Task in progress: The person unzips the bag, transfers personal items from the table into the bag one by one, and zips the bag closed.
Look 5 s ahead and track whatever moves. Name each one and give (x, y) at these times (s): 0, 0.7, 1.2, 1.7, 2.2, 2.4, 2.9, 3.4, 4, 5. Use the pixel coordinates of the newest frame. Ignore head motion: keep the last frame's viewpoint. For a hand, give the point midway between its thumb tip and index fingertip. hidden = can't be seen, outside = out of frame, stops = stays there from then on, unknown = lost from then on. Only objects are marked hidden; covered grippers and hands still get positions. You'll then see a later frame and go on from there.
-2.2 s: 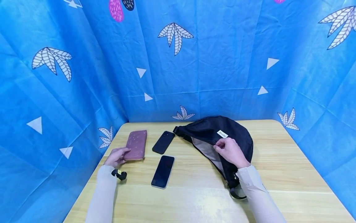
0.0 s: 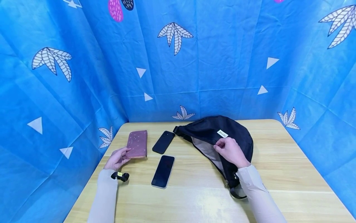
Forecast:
pink zip wallet: (137, 144) (138, 143) (141, 142) (146, 142) (152, 143) (154, 143) (157, 146) (160, 147) (165, 149) (175, 153)
left hand: (127, 149) (127, 148) (130, 147) (136, 147) (141, 149) (143, 149) (147, 151) (150, 153) (155, 155) (165, 158)

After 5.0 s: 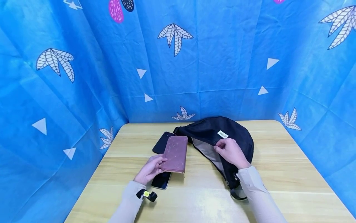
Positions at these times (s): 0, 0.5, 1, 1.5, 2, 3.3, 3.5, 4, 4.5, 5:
pink zip wallet: (175, 154) (179, 155) (184, 155) (189, 154) (195, 153) (203, 152) (204, 152) (206, 152) (210, 153) hidden
left hand: (165, 159) (169, 160) (174, 159) (180, 158) (185, 157) (197, 153) (199, 152) (203, 149) (207, 147) (209, 147)

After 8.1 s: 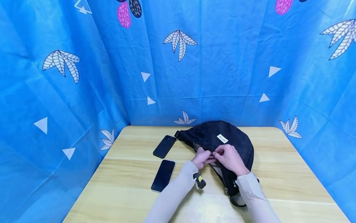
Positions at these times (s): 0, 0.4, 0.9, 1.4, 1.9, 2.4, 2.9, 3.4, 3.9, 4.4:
left hand: (213, 153) (202, 152) (181, 147) (165, 145) (158, 148) (162, 155) (161, 155) (158, 154) (156, 151) (154, 150)

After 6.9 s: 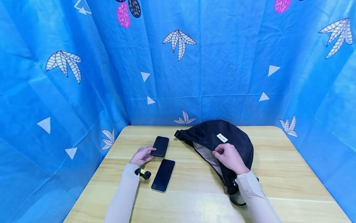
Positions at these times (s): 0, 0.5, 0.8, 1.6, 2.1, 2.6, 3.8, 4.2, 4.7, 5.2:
matte black smartphone: (160, 146) (161, 147) (162, 146) (165, 146) (167, 147) (170, 148) (178, 149) (180, 151) (184, 151) (188, 152)
left hand: (152, 148) (153, 149) (154, 149) (157, 149) (159, 149) (163, 150) (170, 152) (173, 153) (177, 154) (181, 154)

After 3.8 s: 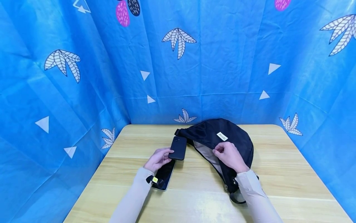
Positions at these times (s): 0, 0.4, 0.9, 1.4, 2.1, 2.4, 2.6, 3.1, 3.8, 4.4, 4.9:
matte black smartphone: (178, 148) (181, 149) (185, 150) (188, 151) (194, 151) (197, 152) (199, 153) (204, 154) (208, 156) (211, 155) hidden
left hand: (170, 151) (174, 152) (178, 152) (182, 153) (188, 153) (191, 153) (193, 154) (198, 155) (206, 154) (211, 155) (212, 157)

